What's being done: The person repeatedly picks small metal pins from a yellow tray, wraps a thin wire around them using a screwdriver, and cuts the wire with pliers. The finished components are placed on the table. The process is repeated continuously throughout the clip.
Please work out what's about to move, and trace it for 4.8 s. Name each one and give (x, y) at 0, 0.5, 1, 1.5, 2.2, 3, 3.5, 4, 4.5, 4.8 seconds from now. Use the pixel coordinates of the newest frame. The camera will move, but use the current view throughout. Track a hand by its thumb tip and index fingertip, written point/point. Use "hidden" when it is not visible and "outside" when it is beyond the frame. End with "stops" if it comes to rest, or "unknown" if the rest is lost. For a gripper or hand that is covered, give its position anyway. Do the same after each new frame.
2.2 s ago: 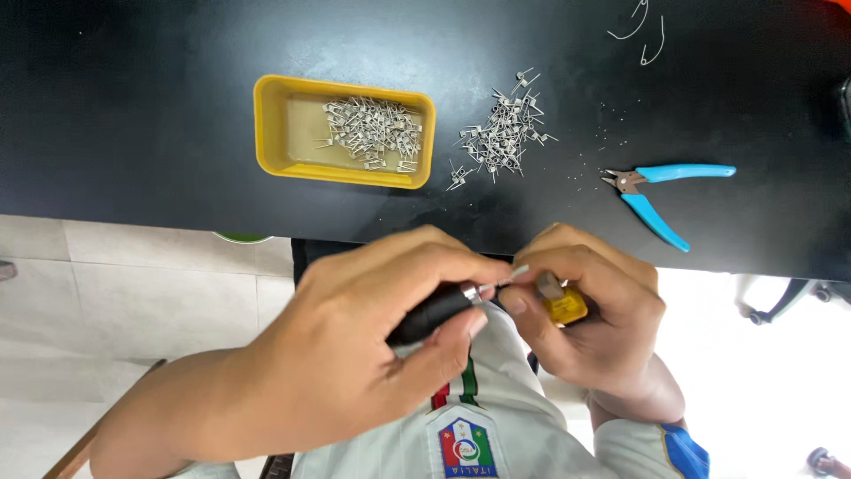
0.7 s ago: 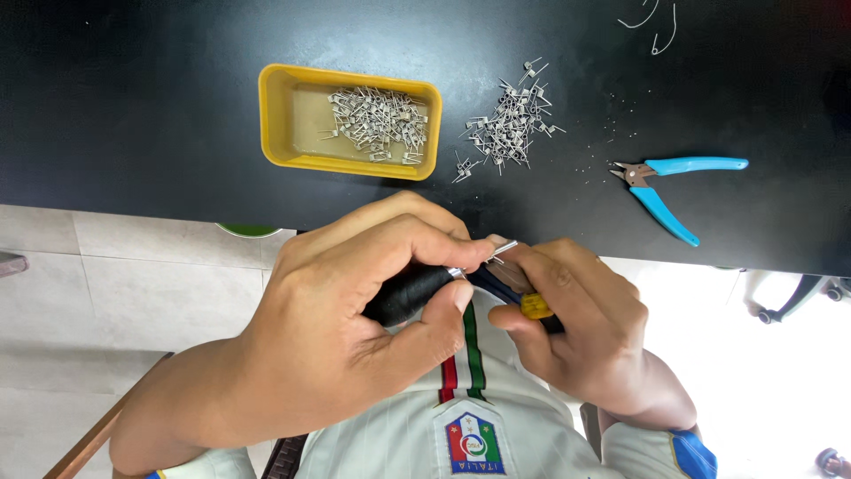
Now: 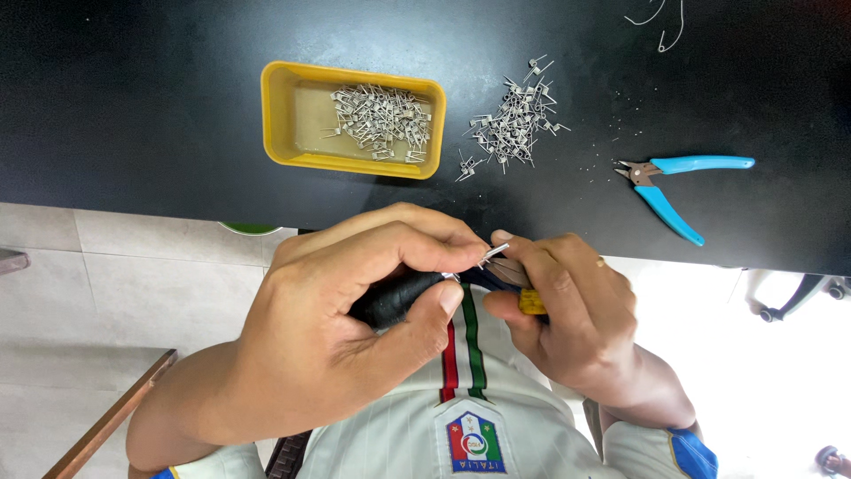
black-handled screwdriver: (420, 289) (401, 265) (434, 256) (447, 283) (445, 287) (417, 263) (308, 180) (441, 325) (457, 248) (449, 228)
yellow-handled pliers: (532, 299) (637, 226) (703, 221) (631, 295) (621, 297) (591, 238) (666, 201) (676, 180) (676, 179) (691, 197)
blue-handled wire cutters: (669, 185) (669, 185) (677, 217) (591, 297) (576, 290) (540, 259) (635, 193) (650, 172) (659, 154) (656, 156)
small metal torsion spring: (481, 262) (460, 236) (484, 241) (502, 276) (499, 281) (466, 251) hidden hidden hidden hidden
left hand: (452, 284)/(470, 265) (433, 257)/(450, 240) (459, 265)/(486, 241) (475, 292)/(510, 277) (468, 293)/(501, 279) (439, 262)/(469, 255) (324, 178)/(367, 105) (479, 347)/(503, 346) (484, 252)/(496, 245) (470, 232)/(484, 229)
right hand: (499, 311)/(510, 243) (608, 221)/(607, 174) (695, 237)/(676, 169) (553, 321)/(576, 255) (548, 329)/(572, 255) (511, 292)/(562, 224) (601, 194)/(640, 174) (610, 169)/(654, 144) (640, 151)/(657, 125) (656, 173)/(659, 145)

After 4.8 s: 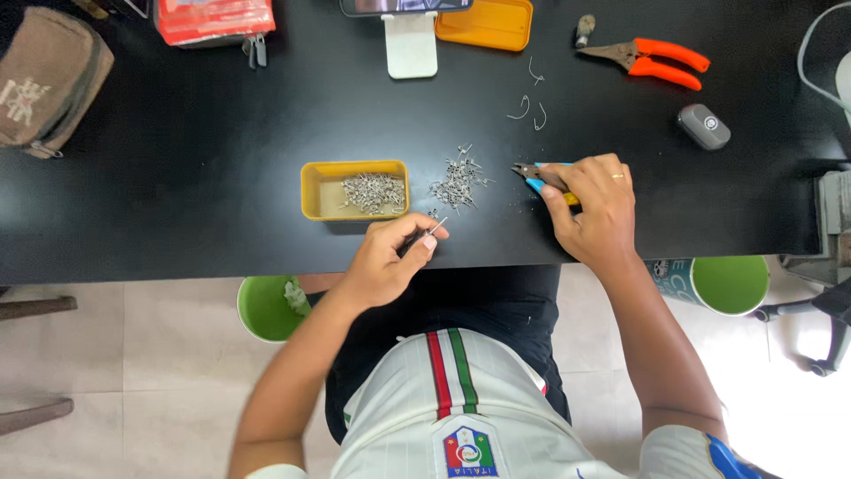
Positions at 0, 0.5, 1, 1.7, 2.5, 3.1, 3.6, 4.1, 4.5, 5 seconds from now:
black-handled screwdriver: (418, 239) (402, 232) (394, 232) (394, 235) (395, 234) (393, 235) (398, 233) stops
yellow-handled pliers: (570, 197) (516, 194) (477, 213) (517, 201) (479, 220) (491, 210) (478, 194) (495, 185) (501, 207) (499, 190)
left hand: (431, 239)/(442, 238) (415, 232)/(430, 232) (414, 228)/(423, 233) (414, 230)/(425, 236) (417, 230)/(425, 235) (414, 233)/(423, 237) (420, 231)/(427, 235) stops
right hand: (541, 185)/(542, 172) (489, 185)/(487, 168) (455, 197)/(455, 201) (492, 175)/(485, 178) (470, 201)/(464, 206) (472, 193)/(460, 189) (450, 185)/(451, 175) (461, 178)/(458, 174) (477, 197)/(476, 193) (464, 175)/(461, 175)

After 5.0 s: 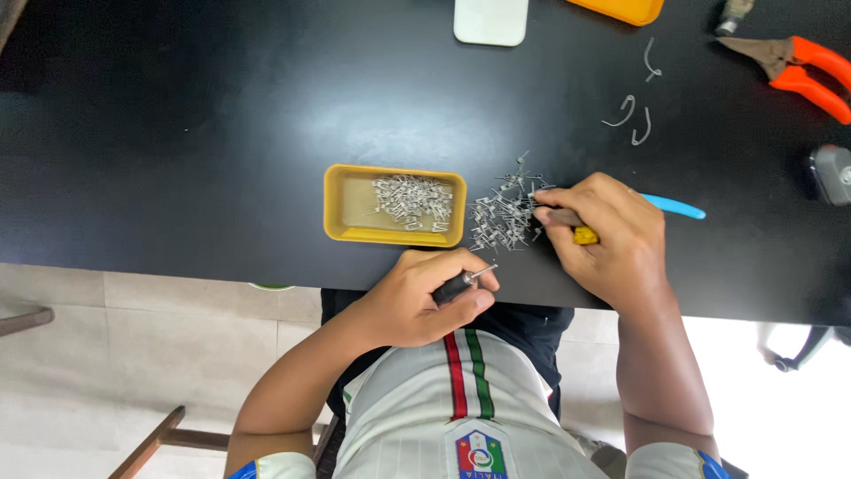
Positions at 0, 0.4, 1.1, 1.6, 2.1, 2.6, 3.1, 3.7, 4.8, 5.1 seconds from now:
black-handled screwdriver: (456, 285) (453, 282) (451, 278) (454, 285) (453, 282) (454, 285) (491, 312) (462, 308) (466, 322) (468, 326)
yellow-handled pliers: (584, 233) (556, 238) (560, 240) (587, 245) (607, 265) (647, 272) (598, 322) (559, 327) (539, 346) (541, 350)
small metal torsion spring: hidden hidden hidden (539, 208) (553, 251) (589, 247) (535, 302) (497, 294) (492, 309) (494, 314)
left hand: (488, 291)/(492, 285) (487, 290)/(491, 285) (483, 292)/(487, 285) (487, 290)/(498, 280) (471, 284)/(489, 278) (477, 281)/(493, 271) (515, 311)/(522, 309) (489, 303)/(496, 287) (486, 324)/(484, 302) (487, 328)/(491, 307)
right hand: (540, 201)/(536, 202) (508, 223)/(515, 202) (526, 208)/(520, 220) (537, 207)/(543, 209) (561, 255)/(557, 245) (593, 251)/(598, 244) (532, 309)/(545, 300) (534, 327)/(536, 300) (516, 361)/(501, 314) (516, 367)/(504, 321)

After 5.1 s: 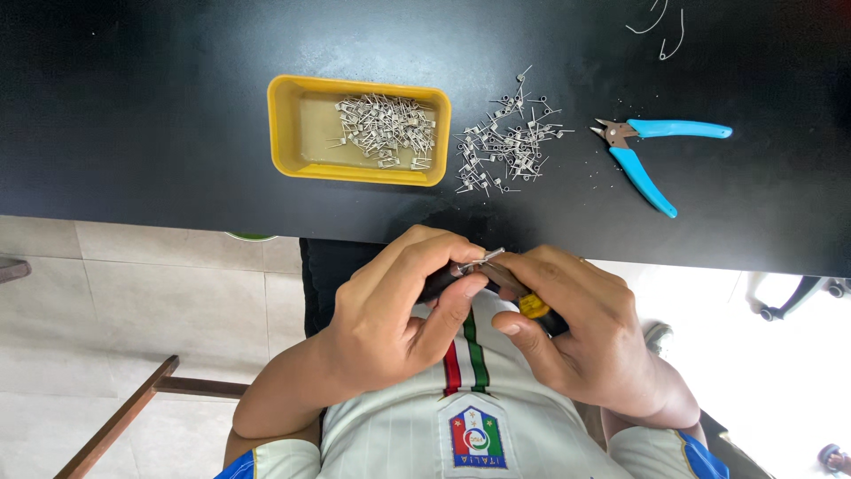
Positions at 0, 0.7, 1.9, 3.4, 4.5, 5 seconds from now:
black-handled screwdriver: (445, 277) (436, 276) (424, 294) (434, 320) (482, 324) (473, 296)
yellow-handled pliers: (533, 305) (545, 289) (530, 319) (535, 345) (586, 329) (573, 313)
small metal torsion spring: (479, 262) (473, 260) (463, 294) (450, 332) (526, 312) (540, 281)
left hand: (469, 279)/(474, 254) (457, 278)/(464, 250) (451, 295)/(452, 280) (451, 361)/(436, 331) (508, 330)/(517, 315) (510, 300)/(543, 274)
right hand: (503, 325)/(492, 271) (513, 305)/(502, 254) (490, 329)/(495, 273) (489, 351)/(501, 299) (525, 325)/(530, 303) (556, 332)/(529, 277)

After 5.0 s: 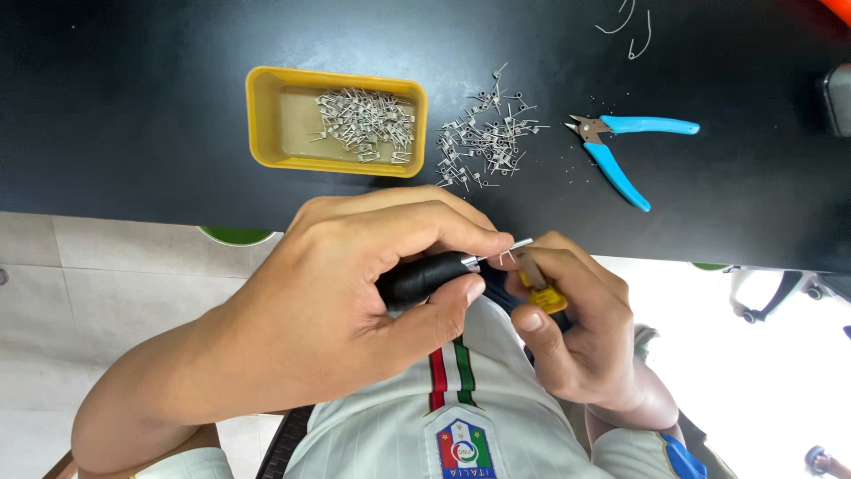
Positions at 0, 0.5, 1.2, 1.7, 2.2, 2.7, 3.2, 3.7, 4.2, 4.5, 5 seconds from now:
black-handled screwdriver: (441, 271) (445, 286) (420, 264) (407, 260) (268, 169) (366, 241) (419, 252) (440, 245) (445, 250) (438, 258) (434, 259)
yellow-handled pliers: (545, 297) (530, 303) (527, 295) (513, 295) (580, 215) (545, 192) (577, 203) (576, 212) (574, 244) (561, 256) (557, 258)
small metal torsion spring: (505, 255) (511, 269) (490, 245) (476, 245) hidden hidden hidden hidden hidden hidden hidden
small metal torsion spring: hidden hidden hidden hidden hidden hidden (529, 162) (516, 182) (505, 227) (493, 238) (481, 239)
left hand: (477, 274)/(508, 249) (479, 287)/(508, 259) (459, 265)/(485, 243) (445, 263)/(469, 245) (300, 160)/(334, 113) (407, 235)/(410, 233) (455, 249)/(459, 233) (469, 249)/(471, 215) (471, 254)/(478, 233) (468, 260)/(470, 232) (465, 258)/(471, 229)
right hand: (527, 313)/(504, 265) (540, 331)/(496, 304) (504, 312)/(493, 252) (492, 311)/(478, 258) (559, 192)/(548, 176) (529, 168)/(532, 169) (530, 167)/(546, 181) (523, 180)/(520, 182) (519, 225)/(517, 219) (495, 241)/(498, 228) (508, 251)/(531, 222)

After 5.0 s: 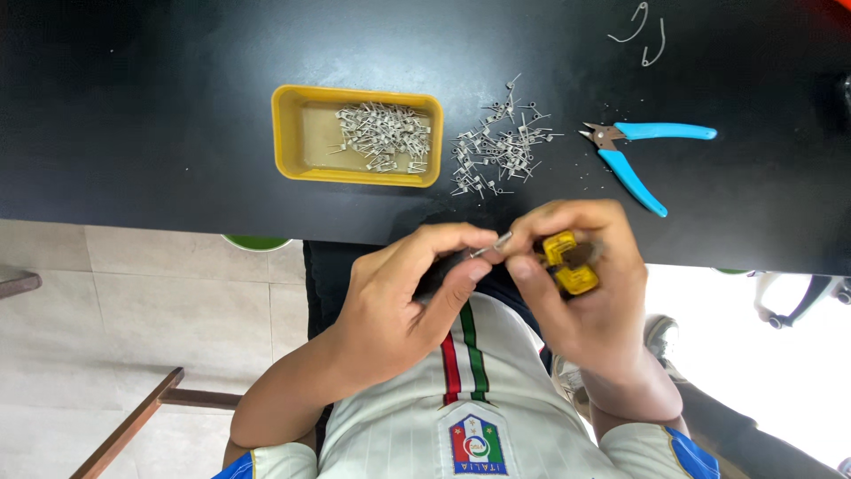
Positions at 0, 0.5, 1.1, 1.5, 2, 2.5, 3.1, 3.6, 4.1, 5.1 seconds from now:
black-handled screwdriver: (449, 266) (438, 265) (432, 277) (430, 277) (425, 293) (407, 256) (424, 284) (421, 284) (430, 295) (425, 303)
yellow-handled pliers: (570, 265) (526, 291) (522, 298) (518, 304) (527, 302) (527, 290) (535, 297) (531, 305) (526, 312) (532, 325)
small metal torsion spring: (495, 246) (475, 247) (469, 261) (467, 263) (472, 275) (441, 240) (461, 264) (460, 271) (461, 295) (440, 308)
left hand: (479, 266)/(485, 237) (472, 269)/(466, 240) (459, 277)/(459, 253) (453, 279)/(467, 253) (447, 283)/(477, 299) (435, 248)/(439, 230) (456, 280)/(460, 257) (456, 282)/(456, 261) (449, 298)/(445, 285) (442, 319)/(428, 312)
right hand: (521, 258)/(544, 230) (485, 292)/(489, 239) (490, 317)/(482, 261) (486, 324)/(484, 270) (492, 314)/(492, 281) (490, 300)/(489, 234) (493, 312)/(496, 252) (489, 319)/(494, 255) (481, 328)/(486, 268) (489, 331)/(497, 286)

